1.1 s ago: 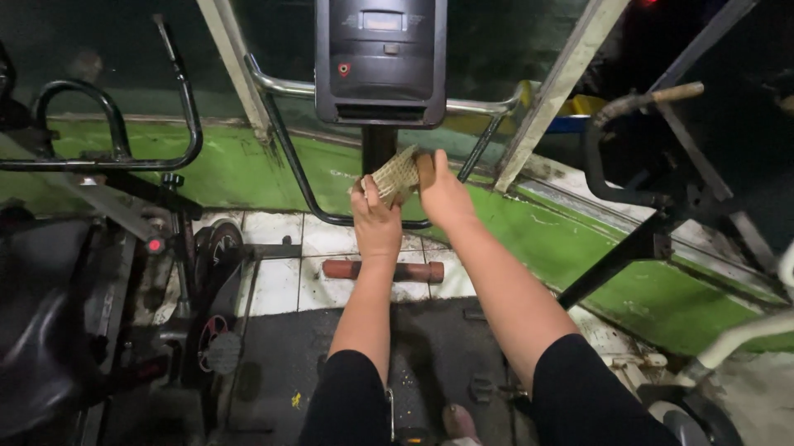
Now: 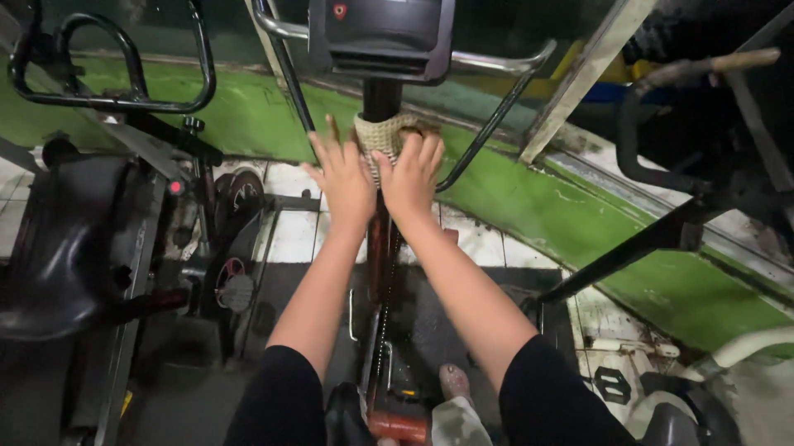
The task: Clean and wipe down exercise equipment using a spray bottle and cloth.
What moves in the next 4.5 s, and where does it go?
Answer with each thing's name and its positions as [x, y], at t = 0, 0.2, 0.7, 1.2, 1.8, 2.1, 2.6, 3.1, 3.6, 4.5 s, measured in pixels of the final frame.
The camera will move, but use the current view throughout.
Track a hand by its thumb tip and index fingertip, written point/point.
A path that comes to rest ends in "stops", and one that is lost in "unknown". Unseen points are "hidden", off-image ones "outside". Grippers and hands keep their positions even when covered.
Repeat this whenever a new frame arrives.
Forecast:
beige waffle-weave cloth: [385, 139] [389, 147] [402, 158] [395, 178] [398, 350] [407, 377] [410, 348] [381, 286] [373, 174] [376, 191]
left hand: [358, 162]/[347, 134] [383, 167]/[355, 134] [416, 188]/[370, 156] [392, 193]/[366, 152] [386, 362]/[381, 340] [402, 376]/[405, 342] [399, 335]/[397, 323] [338, 262]/[337, 247] [372, 173]/[354, 157] [367, 220]/[390, 198]
right hand: [376, 153]/[406, 134] [380, 163]/[409, 138] [373, 163]/[430, 147] [376, 186]/[415, 153] [399, 361]/[405, 313] [413, 387]/[410, 349] [423, 358]/[428, 333] [439, 280]/[439, 267] [379, 194]/[422, 179] [356, 218]/[383, 187]

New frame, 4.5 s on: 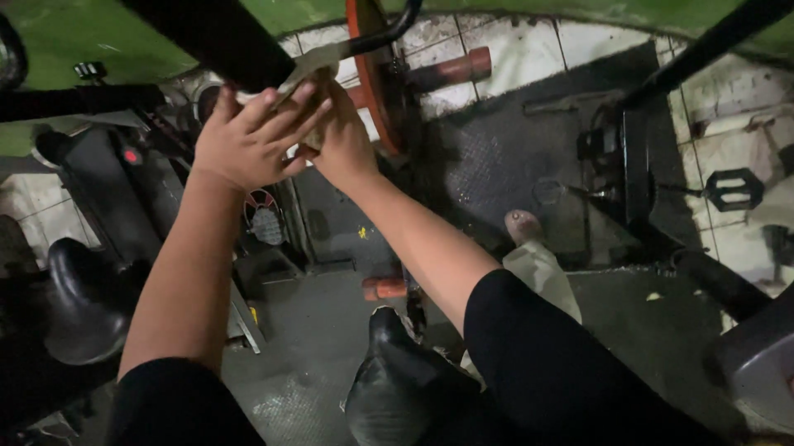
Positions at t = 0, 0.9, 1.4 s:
beige waffle-weave cloth: [304, 93] [335, 122] [361, 132]
left hand: [310, 144]/[323, 104] [338, 160]/[298, 136] [364, 154]/[328, 136]
right hand: [302, 138]/[314, 80] [340, 144]/[352, 109] [348, 153]/[391, 108]

